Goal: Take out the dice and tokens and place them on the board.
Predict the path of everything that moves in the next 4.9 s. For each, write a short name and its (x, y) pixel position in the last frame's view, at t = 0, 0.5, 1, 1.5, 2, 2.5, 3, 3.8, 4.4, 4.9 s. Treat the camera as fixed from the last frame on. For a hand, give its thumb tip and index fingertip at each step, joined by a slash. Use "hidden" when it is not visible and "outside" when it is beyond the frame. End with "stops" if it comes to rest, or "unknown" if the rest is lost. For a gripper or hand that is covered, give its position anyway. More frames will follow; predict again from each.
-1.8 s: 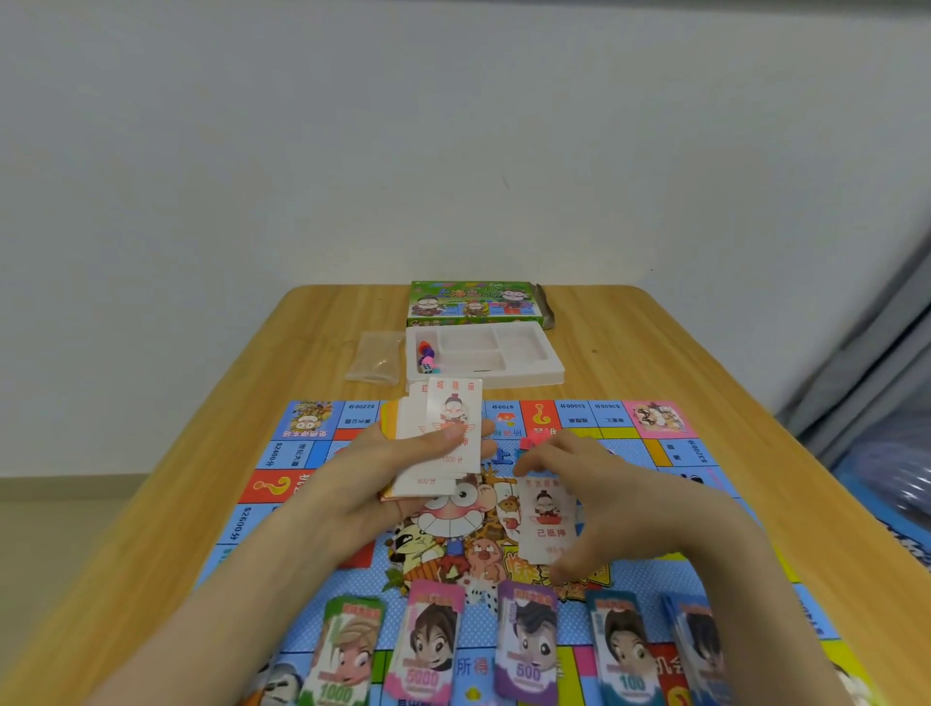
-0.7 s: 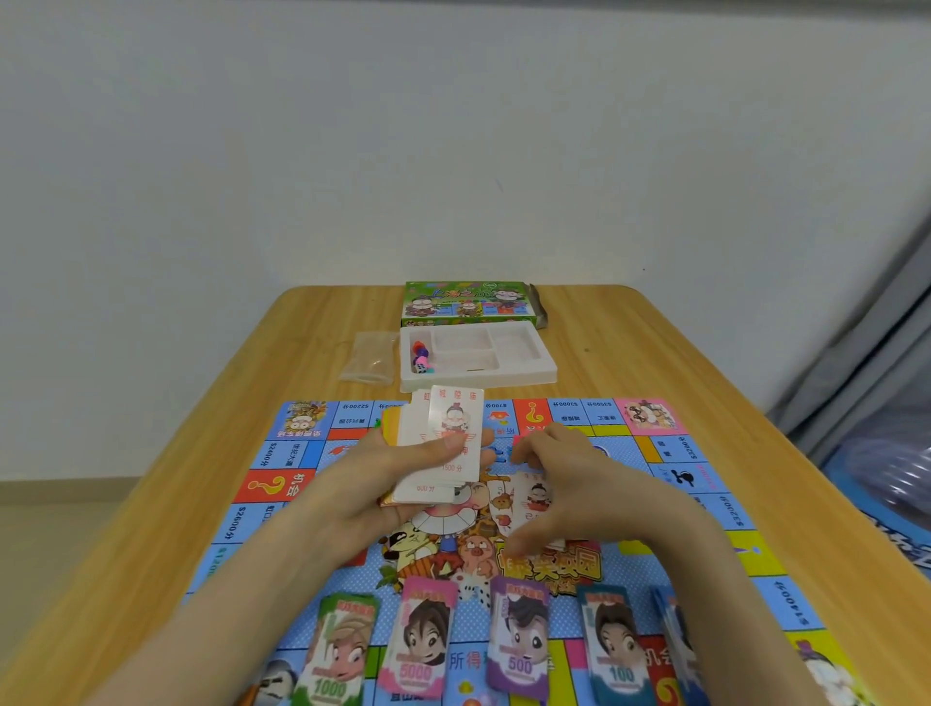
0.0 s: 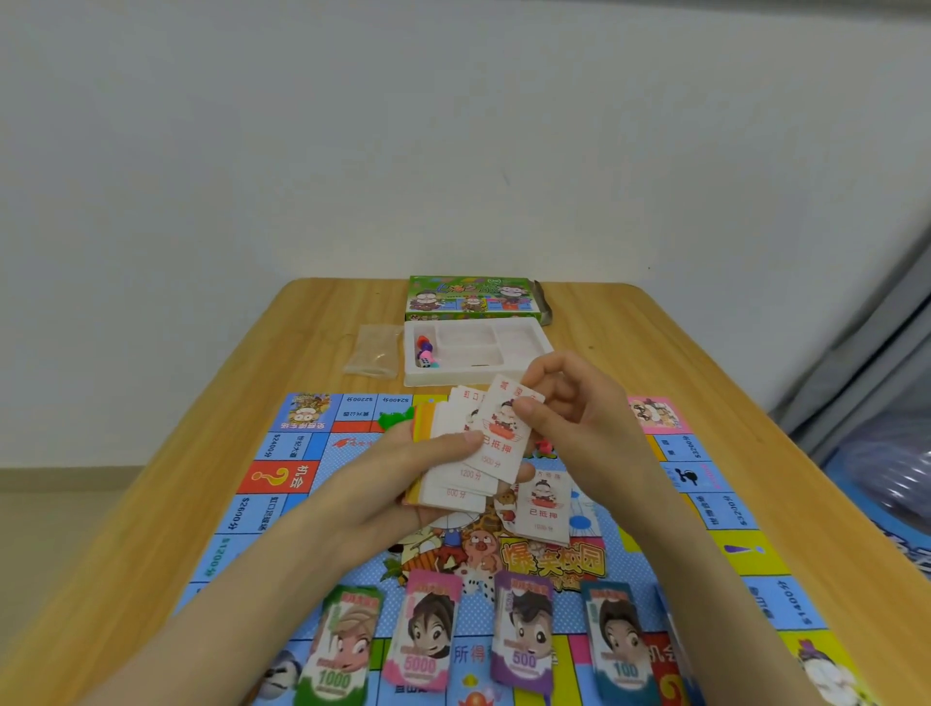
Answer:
stack of white and yellow game cards: (448, 456) (430, 436) (433, 435) (433, 437) (442, 456) (452, 451) (444, 455) (436, 450) (441, 461) (454, 458)
white property card: (503, 428) (544, 493) (547, 506) (551, 506) (557, 507) (557, 507) (557, 507) hidden hidden hidden
white property card: hidden (451, 418) (454, 421) (456, 421) (469, 443) (488, 429) (490, 427) (561, 510) stops
white property card: hidden hidden hidden hidden hidden hidden hidden (464, 423) (478, 433) (505, 424)
left hand: (488, 445)/(502, 417) (464, 410)/(480, 394) (466, 414)/(489, 398) (466, 415)/(483, 396) (485, 436)/(499, 419) (481, 437)/(493, 411) (484, 445)/(490, 419) (468, 431)/(483, 418) (481, 441)/(487, 423) (484, 466)/(495, 419)
right hand: (512, 396)/(520, 392) (533, 462)/(543, 461) (509, 479)/(528, 443) (523, 548)/(497, 458) (472, 428)/(482, 401) (498, 411)/(513, 378) (509, 399)/(523, 403) (540, 466)/(555, 468) (478, 423)/(467, 376) (495, 416)/(490, 372)

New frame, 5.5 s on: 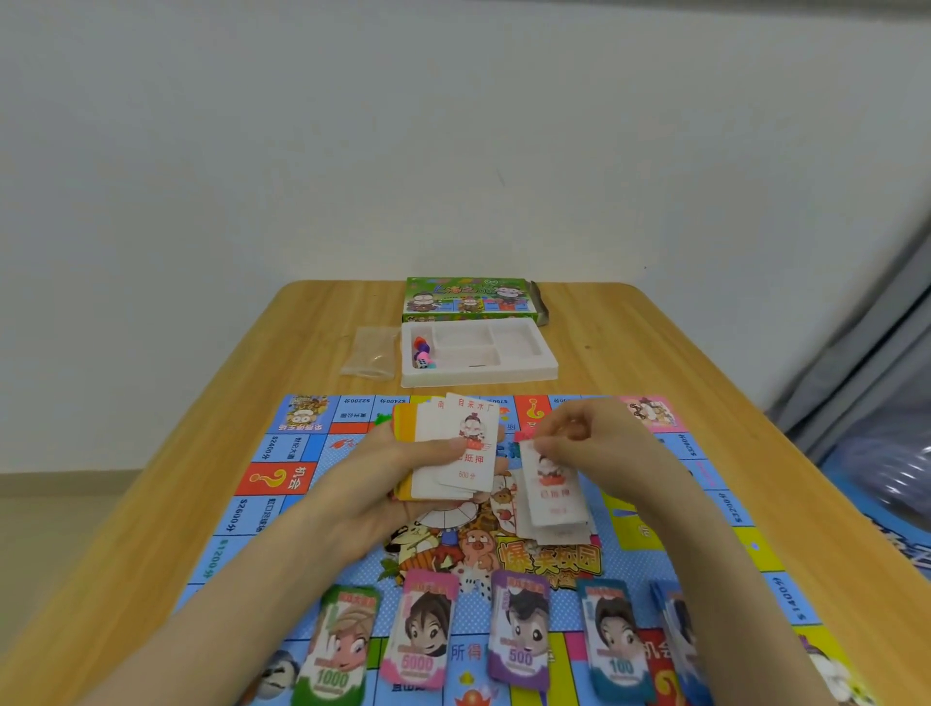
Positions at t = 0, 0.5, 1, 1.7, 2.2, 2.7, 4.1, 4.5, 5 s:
white property card: (553, 482) (552, 505) (551, 507) (551, 507) hidden hidden hidden hidden hidden
white property card: (468, 443) (474, 446) (485, 455) (516, 424) (556, 501) (559, 505) hidden hidden hidden
white property card: hidden hidden hidden (475, 444) (468, 433) (473, 440) (558, 503) (554, 505) (554, 510)
left hand: (474, 451)/(474, 413) (479, 455)/(484, 420) (484, 462)/(488, 430) (472, 444)/(475, 421) (463, 436)/(463, 416) (470, 441)/(473, 420) (469, 435)/(479, 411) (467, 436)/(474, 410) (473, 443)/(482, 412)
right hand: (531, 432)/(533, 438) (538, 458)/(532, 457) (472, 429)/(483, 412) (525, 397)/(543, 400) (538, 465)/(548, 459) (487, 412)/(490, 408) (517, 484)/(526, 440) (531, 551)/(498, 453) (511, 408)/(488, 404)

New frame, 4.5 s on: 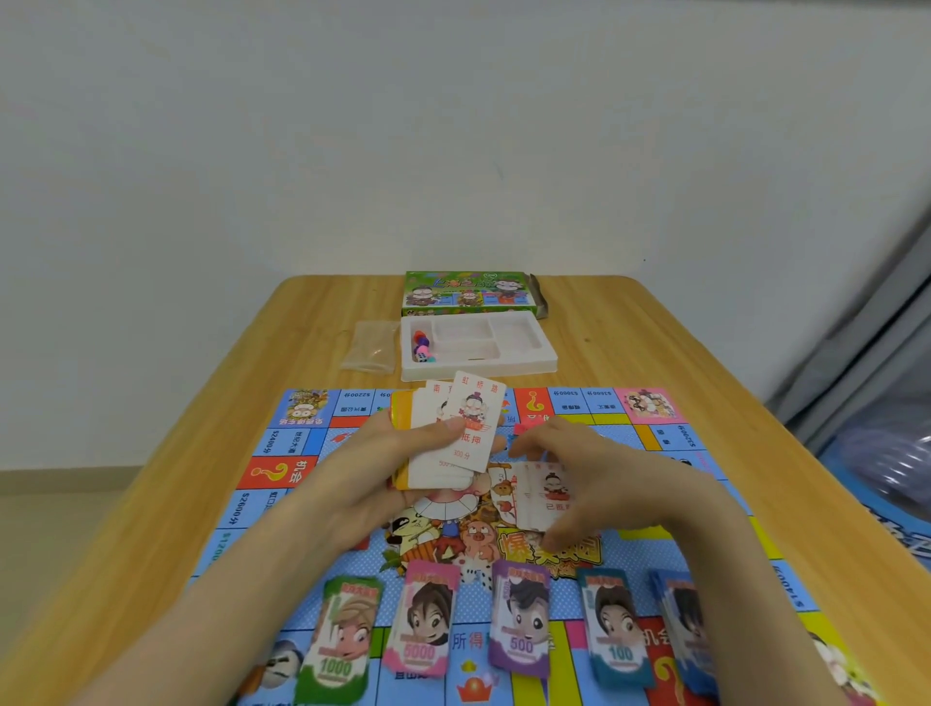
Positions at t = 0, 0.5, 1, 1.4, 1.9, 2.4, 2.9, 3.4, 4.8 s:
stack of white and yellow game cards: (438, 438) (438, 445) (455, 442) (441, 436) (444, 439) (445, 444) (457, 442) (445, 438) (448, 447)
white property card: (470, 421) (480, 428) (503, 414) (549, 435) (556, 491) (558, 502) (558, 502) (558, 502) hidden
white property card: hidden hidden hidden (474, 416) (479, 421) (488, 424) (505, 415) (569, 432) (564, 498)
left hand: (467, 429)/(474, 403) (473, 436)/(482, 405) (483, 445)/(496, 401) (469, 437)/(473, 403) (473, 438)/(477, 401) (477, 444)/(485, 407) (491, 446)/(506, 406) (475, 435)/(476, 400) (482, 442)/(487, 411)
right hand: (532, 542)/(499, 446) (511, 400)/(488, 397) (495, 406)/(500, 377) (544, 397)/(536, 401) (538, 454)/(554, 453) (480, 415)/(480, 366) (494, 416)/(496, 371) (553, 381)/(546, 393) (478, 426)/(494, 394)

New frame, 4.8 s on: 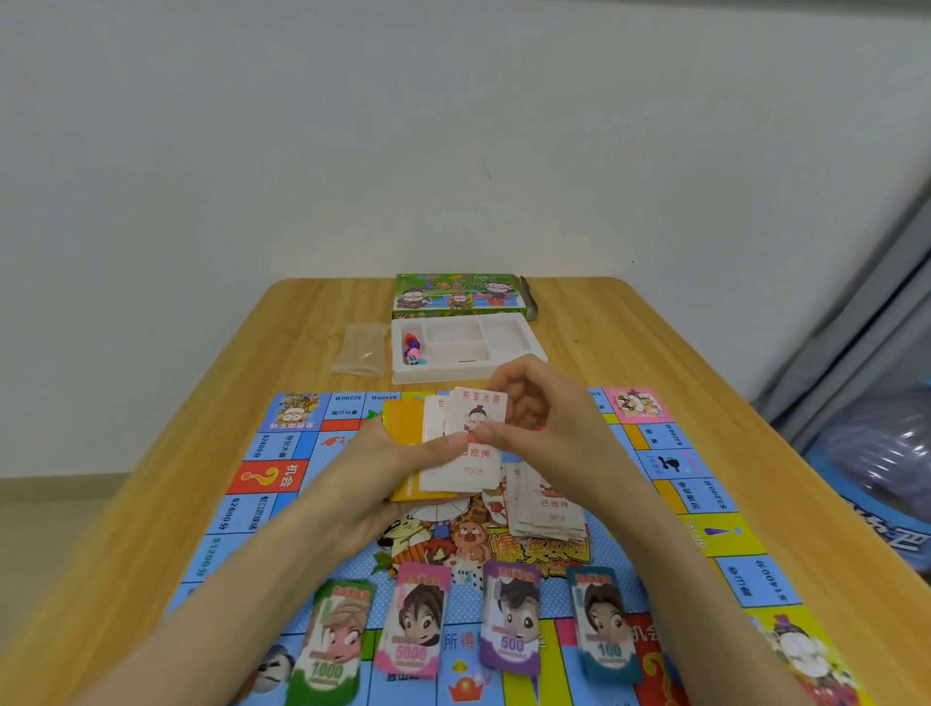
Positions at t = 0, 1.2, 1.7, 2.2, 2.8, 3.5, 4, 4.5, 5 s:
white property card: (474, 440) (549, 495) (543, 498) (546, 497) (546, 497) hidden hidden hidden hidden
white property card: hidden (465, 431) (466, 431) (470, 435) (497, 428) (556, 484) (551, 496) stops
right hand: (468, 428)/(483, 396) (526, 470)/(541, 452) (516, 540)/(493, 452) (505, 400)/(497, 396) (475, 422)/(495, 392) (532, 465)/(528, 448) (518, 485)/(517, 437) (525, 543)/(487, 450) (516, 545)/(479, 451)

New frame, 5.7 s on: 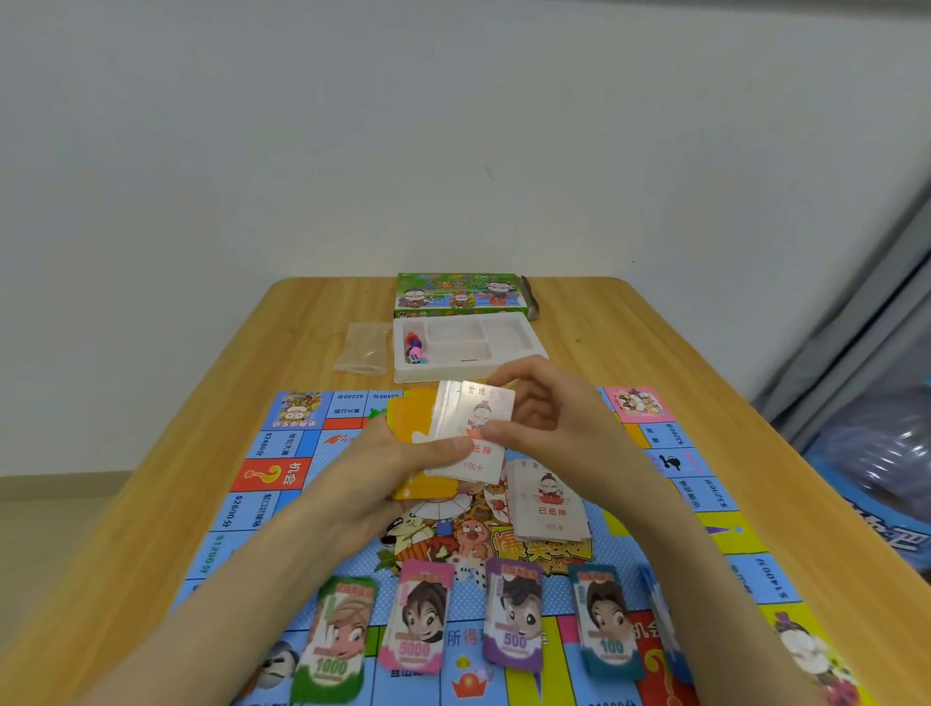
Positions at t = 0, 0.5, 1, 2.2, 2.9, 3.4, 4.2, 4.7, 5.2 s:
white property card: (479, 432) (548, 409) (551, 493) (551, 501) hidden hidden hidden hidden hidden
white property card: hidden (462, 418) (463, 421) (488, 425) (552, 487) (555, 498) stops
white property card: hidden hidden hidden hidden (464, 421) (468, 424) (470, 425) (471, 426) (484, 444)
left hand: (477, 449)/(481, 412) (465, 429)/(472, 407) (468, 432)/(472, 408) (473, 428)/(483, 413) (464, 422)/(477, 406) (467, 425)/(480, 407) (465, 427)/(473, 409) (468, 428)/(474, 408) (477, 451)/(485, 428)
right hand: (478, 426)/(483, 393) (560, 369)/(554, 374) (539, 452)/(544, 454) (483, 416)/(514, 390) (526, 457)/(542, 449) (520, 472)/(525, 442) (536, 542)/(480, 473) (533, 542)/(499, 498) (482, 437)/(490, 411)

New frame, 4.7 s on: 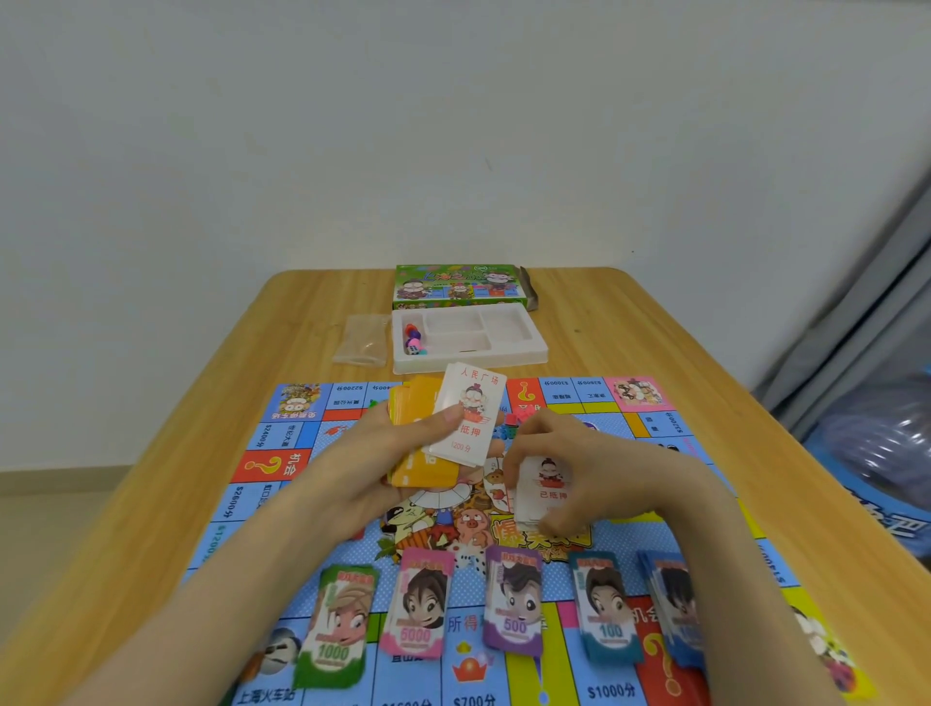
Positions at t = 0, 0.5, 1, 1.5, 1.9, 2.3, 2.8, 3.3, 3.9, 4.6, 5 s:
white property card: (470, 415) (483, 432) (491, 431) (564, 423) (550, 484) (551, 488) (549, 490) (549, 490) (549, 490) hidden hidden
white property card: hidden hidden hidden (472, 421) (473, 421) (470, 420) (471, 418) (474, 423) (490, 425) (548, 474) (550, 489)
left hand: (466, 417)/(472, 398) (476, 439)/(484, 417) (477, 434)/(485, 412) (464, 425)/(465, 410) (462, 425)/(465, 408) (461, 423)/(463, 405) (462, 424)/(463, 406) (464, 424)/(465, 408) (469, 422)/(473, 402) (462, 416)/(474, 400) (463, 416)/(475, 398)
right hand: (532, 529)/(498, 486) (481, 425)/(488, 400) (501, 394)/(506, 389) (555, 381)/(556, 389) (536, 446)/(543, 446) (521, 493)/(512, 439) (540, 528)/(490, 444) (518, 392)/(511, 402) (494, 392)/(490, 387) (530, 432)/(542, 447) (522, 463)/(542, 445)

